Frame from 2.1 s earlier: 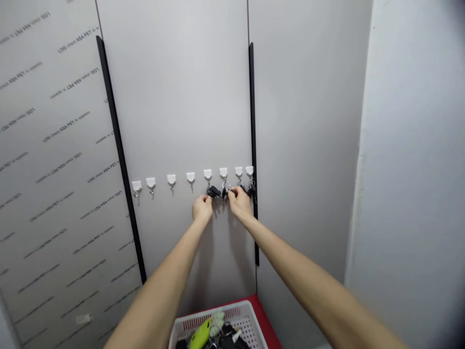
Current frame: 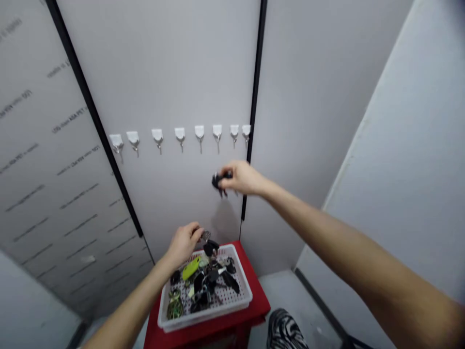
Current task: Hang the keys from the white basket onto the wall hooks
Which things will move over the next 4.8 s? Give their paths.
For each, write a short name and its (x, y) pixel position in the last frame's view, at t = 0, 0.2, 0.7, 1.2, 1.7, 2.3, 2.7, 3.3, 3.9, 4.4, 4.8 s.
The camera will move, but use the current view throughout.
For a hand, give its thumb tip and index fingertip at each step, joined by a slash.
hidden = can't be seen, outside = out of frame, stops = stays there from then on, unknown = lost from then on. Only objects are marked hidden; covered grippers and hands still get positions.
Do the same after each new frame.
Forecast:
neon green keychain with charms and black strap: (193, 268) (193, 268) (193, 268) (193, 268) (193, 269) (191, 248) (181, 238) (189, 268) (171, 261) (152, 250) (126, 219)
ring of chunky black keys: (219, 181) (221, 258) hidden hidden hidden hidden hidden hidden hidden hidden hidden
left hand: (204, 232)/(204, 241) (198, 264)/(201, 268) (186, 230)/(194, 243) (174, 195)/(184, 222) (189, 278)/(193, 265) (177, 253)/(183, 244) (168, 245)/(169, 236) (188, 256)/(191, 242) (175, 241)/(181, 234) (153, 221)/(157, 217) (119, 191)/(125, 187)
right hand: (223, 188)/(221, 185) (220, 259)/(216, 257) (215, 205)/(215, 229) (209, 191)/(207, 219) (199, 274)/(197, 259) (205, 243)/(207, 248) (194, 253)/(195, 257) (195, 244)/(193, 246) (168, 225)/(172, 230) (141, 207)/(143, 203) (113, 174)/(115, 178)

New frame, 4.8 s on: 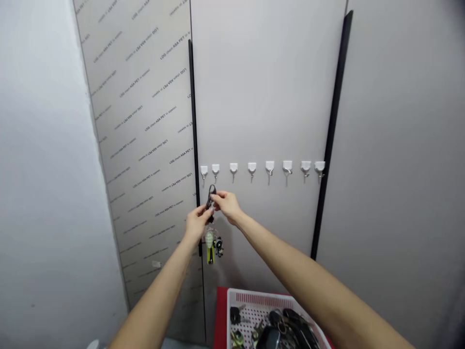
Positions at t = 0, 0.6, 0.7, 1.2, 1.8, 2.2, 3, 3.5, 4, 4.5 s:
neon green keychain with charms and black strap: (212, 235) (207, 220) (209, 223) (206, 220) stops
black key fob with leather strap: (269, 337) (269, 337) (269, 337) (269, 337) (271, 338) (263, 322) (259, 284) (218, 209) (218, 210) (215, 206)
left hand: (214, 210)/(214, 207) (206, 193)/(207, 194) (207, 196)/(208, 196) (204, 216)/(201, 209) outside/(268, 328) (258, 329)/(255, 311) (256, 265)/(255, 261) (219, 195)/(220, 194) (218, 193)/(220, 194) (243, 281)/(244, 272)
right hand: (211, 196)/(211, 199) (206, 183)/(205, 179) (207, 185)/(205, 182) (222, 207)/(220, 206) (284, 338)/(269, 316) (288, 323)/(278, 310) (256, 253)/(254, 246) (218, 186)/(219, 180) (217, 185)/(217, 180) (259, 273)/(254, 270)

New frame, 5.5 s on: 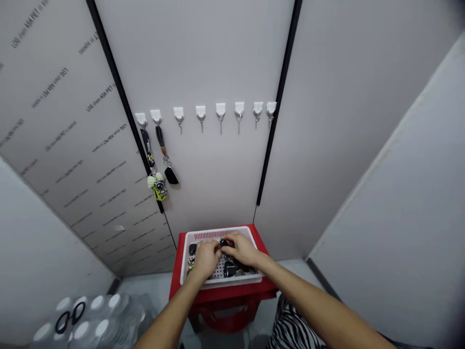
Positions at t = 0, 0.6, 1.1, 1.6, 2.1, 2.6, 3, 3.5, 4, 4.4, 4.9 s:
bunch of several keys on a silver clip: (222, 245) (211, 236) (207, 230) (210, 228) (211, 224) (202, 214) (181, 152) stops
black-headed keys on a silver clip: hidden hidden hidden hidden hidden hidden hidden hidden (229, 270) (223, 256) (213, 233)
left hand: (219, 250)/(222, 251) (209, 228)/(207, 233) (201, 221)/(201, 224) (202, 222)/(206, 226) (201, 225)/(193, 211) (191, 191)/(201, 173) (177, 153)/(179, 146) (178, 162)/(180, 153) (225, 261)/(229, 253) (219, 257)/(224, 251) (209, 235)/(208, 229)
right hand: (224, 250)/(219, 243) (215, 233)/(208, 227) (215, 228)/(211, 226) (216, 224)/(216, 225) (219, 223)/(219, 220) (194, 204)/(192, 205) (174, 135)/(175, 143) (181, 139)/(182, 147) (236, 251)/(230, 248) (236, 257)/(231, 255) (223, 242)/(221, 225)

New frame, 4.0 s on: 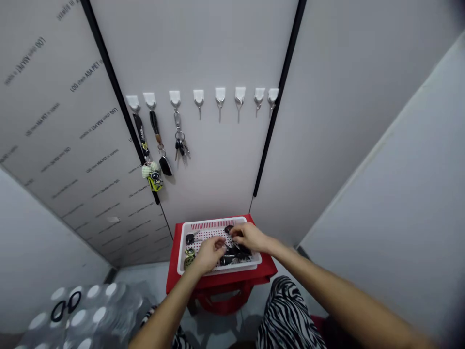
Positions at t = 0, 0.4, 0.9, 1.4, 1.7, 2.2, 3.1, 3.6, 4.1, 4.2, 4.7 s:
black-headed keys on a silver clip: (227, 259) (220, 246) (211, 224) (205, 219) (218, 223) (207, 177) (201, 137) stops
left hand: (223, 250)/(226, 243) (217, 247)/(221, 241) (206, 225)/(206, 220) (199, 222)/(197, 219) (208, 219)/(208, 210) (207, 164)/(208, 171) (205, 194)/(206, 188) (224, 236)/(230, 229) (210, 237)/(214, 236) (211, 238)/(216, 238) (228, 256)/(233, 247)
right hand: (233, 241)/(227, 238) (233, 246)/(228, 245) (221, 232)/(219, 216) (215, 228)/(215, 231) (217, 210)/(214, 210) (203, 158)/(204, 156) (220, 183)/(216, 182) (240, 235)/(235, 232) (240, 255)/(234, 246) (239, 261)/(234, 250) (238, 251)/(237, 248)

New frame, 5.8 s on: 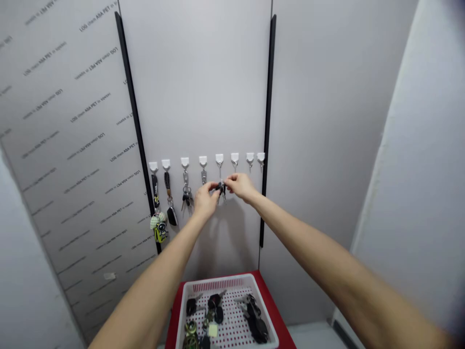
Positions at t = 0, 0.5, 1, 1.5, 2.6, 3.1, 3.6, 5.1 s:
ring of slim black-headed keys: (221, 190) (219, 177) stops
ring of black-headed keys: (251, 309) (251, 309) (251, 309) (249, 310) (225, 289) (238, 192) (236, 174) (236, 177)
ring of black-headed keys: (259, 331) (259, 331) (259, 331) (259, 331) (259, 331) (259, 331) (259, 331) (248, 281)
left hand: (218, 192)/(219, 186) (216, 183)/(219, 173) (220, 291)/(225, 283) (229, 313)/(235, 309) (224, 283)/(227, 283) (235, 203)/(238, 191) (236, 182)/(237, 172) (246, 270)/(249, 272)
right hand: (224, 181)/(223, 185) (225, 169)/(222, 169) (250, 295)/(244, 294) (259, 324)/(252, 319) (231, 282)/(227, 283) (241, 185)/(241, 188) (238, 167)/(237, 170) (250, 267)/(251, 274)

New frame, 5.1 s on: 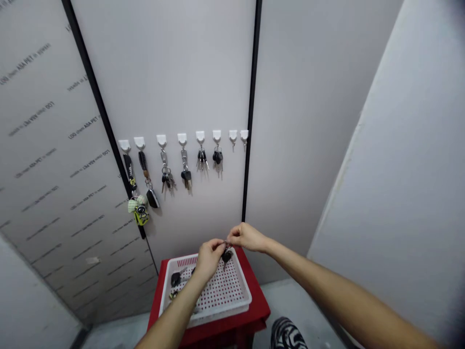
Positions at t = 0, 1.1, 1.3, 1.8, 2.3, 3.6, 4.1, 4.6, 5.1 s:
ring of black-headed keys: (227, 254) (234, 158) stops
ring of chunky black keys: (197, 276) (197, 276) (197, 276) (195, 278) (197, 277) (251, 152) (246, 157) stops
left hand: (225, 245)/(228, 246) (209, 211)/(211, 201) (189, 259)/(194, 250) (186, 283)/(193, 265) (185, 286)/(192, 268) (252, 162)/(251, 150) (222, 189)/(219, 177) (179, 183)/(147, 147) (146, 185)/(122, 181)
right hand: (229, 242)/(229, 247) (237, 168)/(235, 164) (216, 249)/(209, 249) (200, 268)/(198, 271) (198, 272)/(196, 273) (252, 142)/(249, 141) (237, 180)/(234, 171) (185, 183)/(201, 140) (171, 174)/(174, 168)

